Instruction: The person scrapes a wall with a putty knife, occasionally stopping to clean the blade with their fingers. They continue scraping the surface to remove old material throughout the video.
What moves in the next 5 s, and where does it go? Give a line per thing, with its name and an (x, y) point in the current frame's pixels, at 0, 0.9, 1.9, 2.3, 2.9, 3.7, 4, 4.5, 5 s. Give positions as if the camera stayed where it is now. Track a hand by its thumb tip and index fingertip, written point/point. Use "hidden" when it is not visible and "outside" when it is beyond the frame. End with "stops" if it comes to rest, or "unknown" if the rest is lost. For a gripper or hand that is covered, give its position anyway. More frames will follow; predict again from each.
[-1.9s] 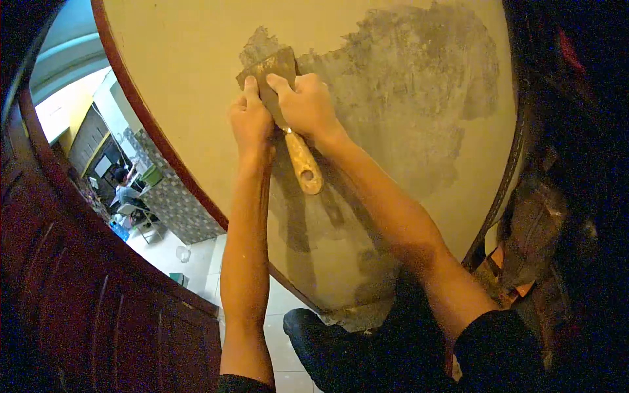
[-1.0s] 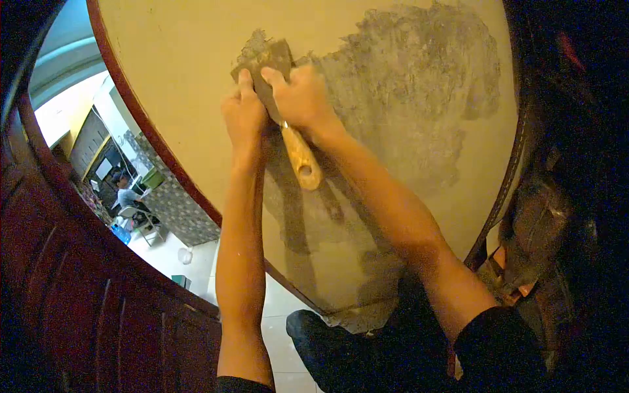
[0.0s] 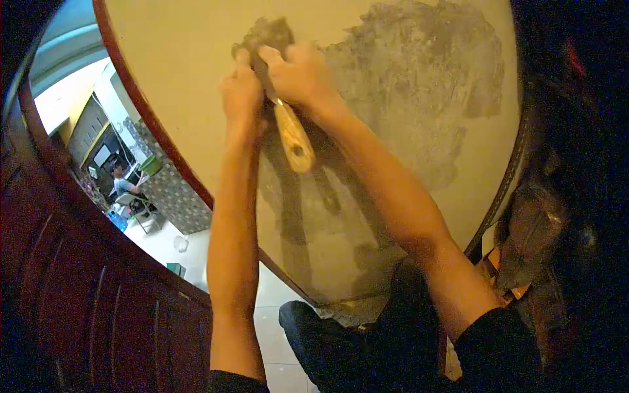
wooden-handled putty knife: (272, 90) (378, 274) (374, 284) (368, 284) (363, 288) (364, 291) (365, 293) (354, 231) (295, 110)
left hand: (243, 52)/(266, 69) (356, 288)/(357, 288) (348, 280)/(352, 284) (349, 277)/(353, 284) (343, 280)/(345, 288) (343, 280)/(344, 288) (343, 278)/(347, 287) (331, 204)/(328, 220) (270, 79)/(280, 97)
right hand: (262, 49)/(282, 66) (370, 258)/(368, 252) (362, 275)/(369, 274) (358, 272)/(374, 273) (354, 287)/(356, 286) (354, 292)/(373, 297) (356, 293)/(367, 299) (346, 220)/(339, 216) (285, 92)/(283, 109)

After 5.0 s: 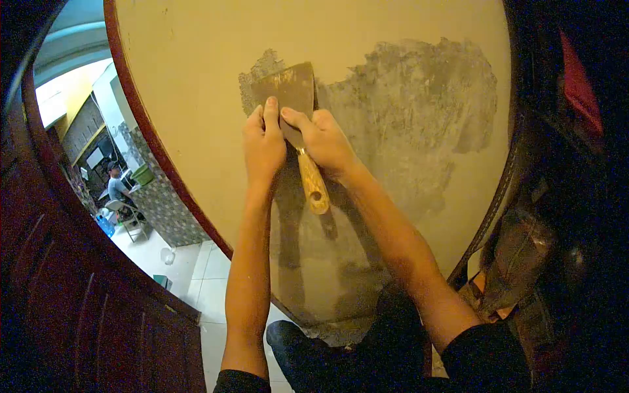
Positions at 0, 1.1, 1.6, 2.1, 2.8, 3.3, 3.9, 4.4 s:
wooden-handled putty knife: (296, 136) (372, 303) (350, 313) (278, 366) (276, 364) (277, 348) (320, 315) (344, 310)
left hand: (272, 102)/(281, 121) (209, 319)/(199, 313) (225, 321)/(214, 314) (250, 315)/(245, 310) (251, 313)/(246, 308) (250, 312)/(249, 309) (262, 300)/(257, 303) (317, 296)/(320, 298)
right hand: (287, 117)/(284, 134) (361, 298)/(363, 287) (337, 307)/(337, 302) (281, 370)/(291, 366) (279, 368)/(287, 363) (279, 354)/(289, 351) (309, 314)/(329, 317) (335, 307)/(334, 303)

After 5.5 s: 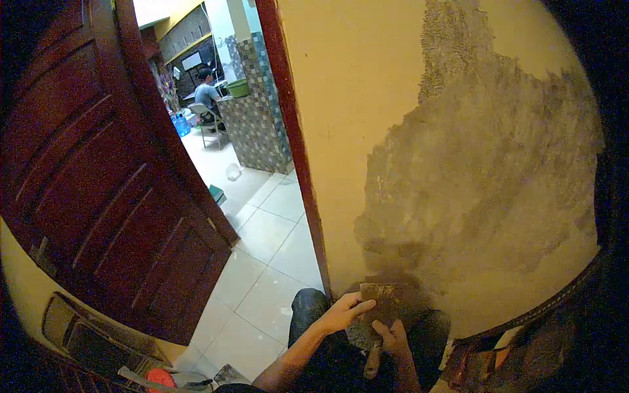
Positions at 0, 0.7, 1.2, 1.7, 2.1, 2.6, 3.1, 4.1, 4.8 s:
wooden-handled putty knife: (378, 328) (375, 324) (366, 303) (386, 339) (402, 334) (566, 297) (567, 300) (443, 332) (482, 249)
left hand: (375, 304)/(372, 309) (373, 296)/(375, 302) (346, 278)/(350, 276) (380, 325)/(389, 315) (373, 323)/(376, 318) (360, 289)/(364, 291) (362, 290)/(365, 293) (419, 358)/(418, 361) (470, 292)/(464, 304)
right hand: (372, 324)/(372, 314) (365, 338)/(363, 340) (374, 333)/(373, 335) (373, 350)/(375, 324) (389, 340)/(398, 314) (551, 291)/(547, 283) (554, 273)/(550, 269) (436, 332)/(433, 325) (496, 225)/(478, 221)

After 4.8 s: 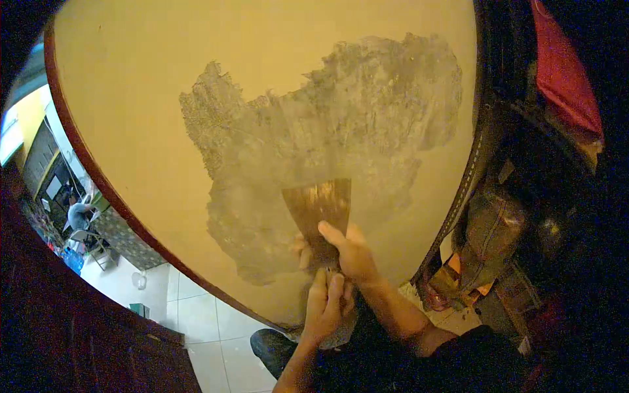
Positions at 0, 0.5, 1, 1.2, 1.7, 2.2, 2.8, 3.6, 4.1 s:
wooden-handled putty knife: (325, 246) (299, 190) (295, 174) (293, 161) (301, 166) (304, 179) (292, 164) (294, 161) (299, 187)
left hand: (340, 277)/(345, 286) (311, 224)/(317, 234) (309, 202)/(313, 217) (307, 192)/(316, 189) (316, 188)/(328, 202) (318, 196)/(314, 181) (307, 180)/(314, 198) (305, 178)/(314, 200) (311, 208)/(317, 225)
right hand: (321, 225)/(307, 230) (292, 159)/(278, 178) (292, 139)/(280, 158) (288, 127)/(280, 140) (295, 140)/(290, 152) (294, 151)/(291, 163) (280, 131)/(276, 150) (288, 125)/(280, 143) (293, 152)/(285, 171)

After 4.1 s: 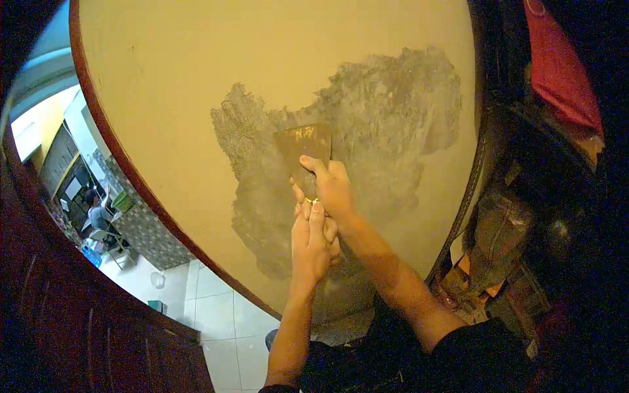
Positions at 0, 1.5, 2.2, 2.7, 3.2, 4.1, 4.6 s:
wooden-handled putty knife: (310, 187) (349, 272) (450, 212) (424, 188) (360, 269) (438, 207) (420, 197)
left hand: (319, 204)/(324, 219) (340, 297)/(340, 298) (330, 283)/(327, 271) (333, 286)/(331, 278) (357, 288)/(356, 276) (338, 272)/(329, 252) (338, 268)/(330, 253)
right hand: (304, 158)/(298, 174) (341, 278)/(340, 276) (425, 192)/(427, 189) (400, 194)/(400, 194) (352, 278)/(356, 275) (425, 216)/(432, 206) (408, 203)/(414, 187)

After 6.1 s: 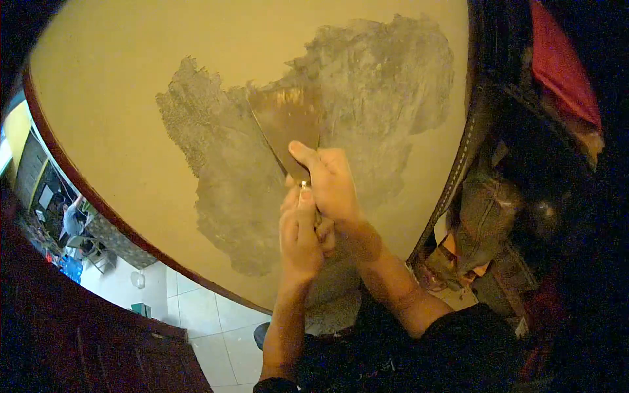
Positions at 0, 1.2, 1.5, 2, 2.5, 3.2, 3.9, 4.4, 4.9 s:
wooden-handled putty knife: (300, 165) (284, 166) (283, 165) (287, 164) (282, 177) (266, 168) (267, 175) (259, 166) (257, 169)
left hand: (305, 191)/(316, 201) (295, 189)/(312, 210) (294, 186)/(312, 205) (297, 183)/(316, 207) (293, 192)/(307, 210) (282, 188)/(299, 210) (278, 199)/(291, 216) (264, 189)/(280, 207) (261, 193)/(281, 213)
right hand: (293, 150)/(294, 177) (274, 154)/(248, 127) (272, 153)/(246, 124) (274, 152)/(250, 124) (269, 159)/(244, 131) (256, 155)/(230, 128) (255, 153)/(235, 127) (250, 150)/(232, 119) (248, 153)/(230, 117)

